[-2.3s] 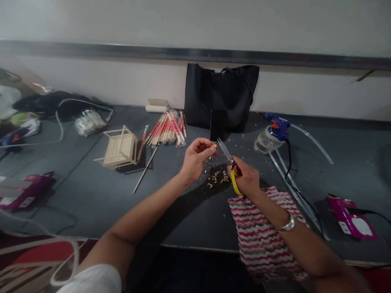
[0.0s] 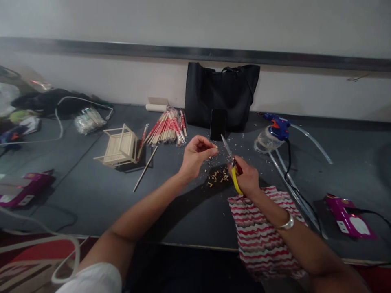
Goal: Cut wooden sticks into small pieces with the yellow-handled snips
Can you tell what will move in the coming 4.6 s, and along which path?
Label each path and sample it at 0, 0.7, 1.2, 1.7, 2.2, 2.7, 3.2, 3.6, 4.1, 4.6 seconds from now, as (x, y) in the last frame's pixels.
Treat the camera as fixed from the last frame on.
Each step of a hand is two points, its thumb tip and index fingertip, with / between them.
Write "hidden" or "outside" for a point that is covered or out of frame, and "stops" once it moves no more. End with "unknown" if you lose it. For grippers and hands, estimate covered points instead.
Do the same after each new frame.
yellow-handled scissors: (233, 162) (237, 158) (236, 158) (235, 159) (236, 159) (237, 158) (238, 158) (242, 156) stops
left hand: (217, 150)/(208, 145) (200, 152)/(203, 151) (206, 171)/(204, 172) (214, 174)/(217, 175) (217, 178)/(222, 178) (214, 169)/(219, 169) (227, 165)/(231, 165) (215, 156)/(219, 155) (225, 182)/(224, 182) (223, 182)/(226, 183)
right hand: (230, 164)/(228, 158) (233, 161)/(232, 153) (232, 161)/(232, 153) (230, 162)/(231, 154) (230, 162)/(231, 154) (231, 162)/(232, 153) (232, 161)/(233, 152) stops

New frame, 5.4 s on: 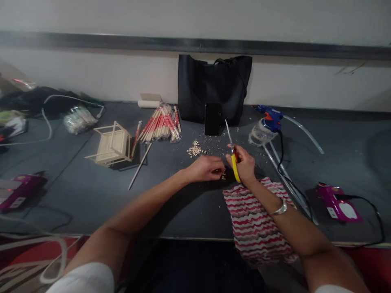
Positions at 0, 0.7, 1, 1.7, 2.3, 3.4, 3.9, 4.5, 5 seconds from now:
yellow-handled scissors: (233, 151) (229, 155) (225, 158) (222, 158) (222, 160) (223, 160) (226, 158) (223, 158) (222, 159)
small wooden stick piece: hidden (216, 150) (211, 145) (213, 153) (215, 154) (216, 156) (216, 150) (214, 153) (214, 155)
left hand: (220, 172)/(221, 176) (218, 153)/(216, 149) (212, 146)/(208, 144) (218, 152)/(212, 150) (218, 153)/(212, 153) (220, 153)/(215, 153) stops
right hand: (227, 155)/(227, 146) (226, 157)/(225, 150) (224, 160)/(221, 152) (224, 164)/(219, 150) (224, 165)/(218, 152) (225, 165)/(218, 152) (226, 161)/(223, 152) (225, 163)/(220, 150) (225, 164)/(219, 150)

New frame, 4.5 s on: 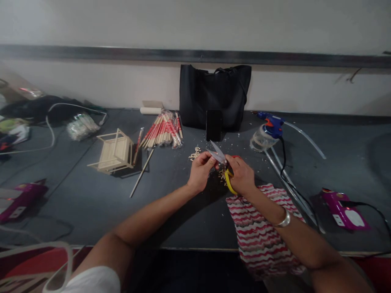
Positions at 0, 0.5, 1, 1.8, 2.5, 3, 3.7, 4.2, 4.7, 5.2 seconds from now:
small wooden stick piece: (216, 160) (216, 161) (216, 162) (215, 155) (213, 154) (210, 154) (208, 154) (210, 153) (211, 149) (212, 148)
left hand: (220, 156)/(217, 157) (221, 157)/(218, 160) (219, 159)/(216, 159) (221, 156)/(217, 161) (217, 153)/(213, 154) (214, 157)/(210, 156) (214, 157)/(208, 156) (213, 155)/(208, 155) (214, 151)/(212, 154) (217, 150)/(212, 156)

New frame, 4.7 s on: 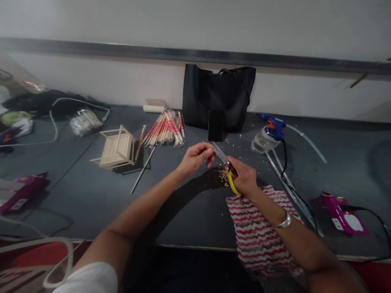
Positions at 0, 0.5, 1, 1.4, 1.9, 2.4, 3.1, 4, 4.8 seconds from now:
yellow-handled scissors: (228, 165) (228, 164) (230, 162) (231, 161) (237, 158) (240, 156) (239, 155) stops
small wooden stick piece: (213, 149) (215, 148) (212, 144) (212, 144) (203, 150) hidden hidden hidden hidden
left hand: (216, 150)/(214, 154) (219, 149)/(214, 156) (214, 144)/(213, 149) (214, 146)/(211, 148) (202, 151)/(202, 152) (200, 153)/(202, 152) (201, 136)/(203, 140) (205, 155)/(206, 157) (221, 170)/(220, 172)
right hand: (227, 167)/(223, 158) (230, 167)/(225, 156) (228, 164)/(226, 156) (228, 163)/(227, 156) (232, 160)/(233, 152) (234, 158)/(234, 150) (231, 159)/(233, 150) stops

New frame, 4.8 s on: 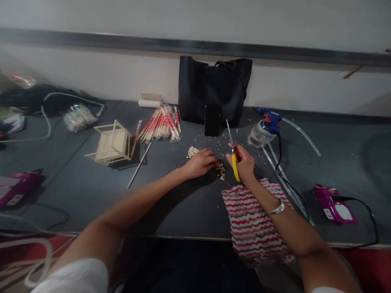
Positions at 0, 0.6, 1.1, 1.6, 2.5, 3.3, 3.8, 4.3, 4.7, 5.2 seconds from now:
yellow-handled scissors: (233, 151) (236, 149) (238, 148) (238, 148) (239, 148) (240, 148) stops
left hand: (217, 164)/(217, 166) (222, 165)/(221, 167) (221, 174)/(221, 177) (223, 174)/(221, 176) (215, 161)/(221, 162) (214, 164)/(223, 165) (220, 169)/(221, 171) (213, 161)/(223, 158) (215, 162)/(225, 152) (219, 157)/(226, 151)

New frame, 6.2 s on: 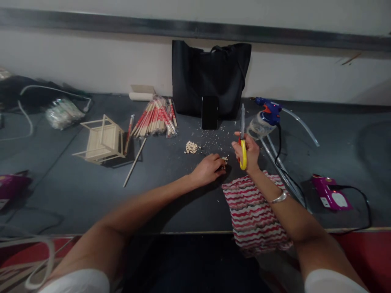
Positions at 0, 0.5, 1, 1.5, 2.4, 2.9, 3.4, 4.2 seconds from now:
left hand: (224, 171)/(223, 169) (215, 162)/(218, 163) (219, 166)/(224, 161) (220, 165)/(224, 162) (217, 162)/(223, 162) (217, 163)/(224, 157) (227, 165)/(231, 156) (223, 162)/(226, 163)

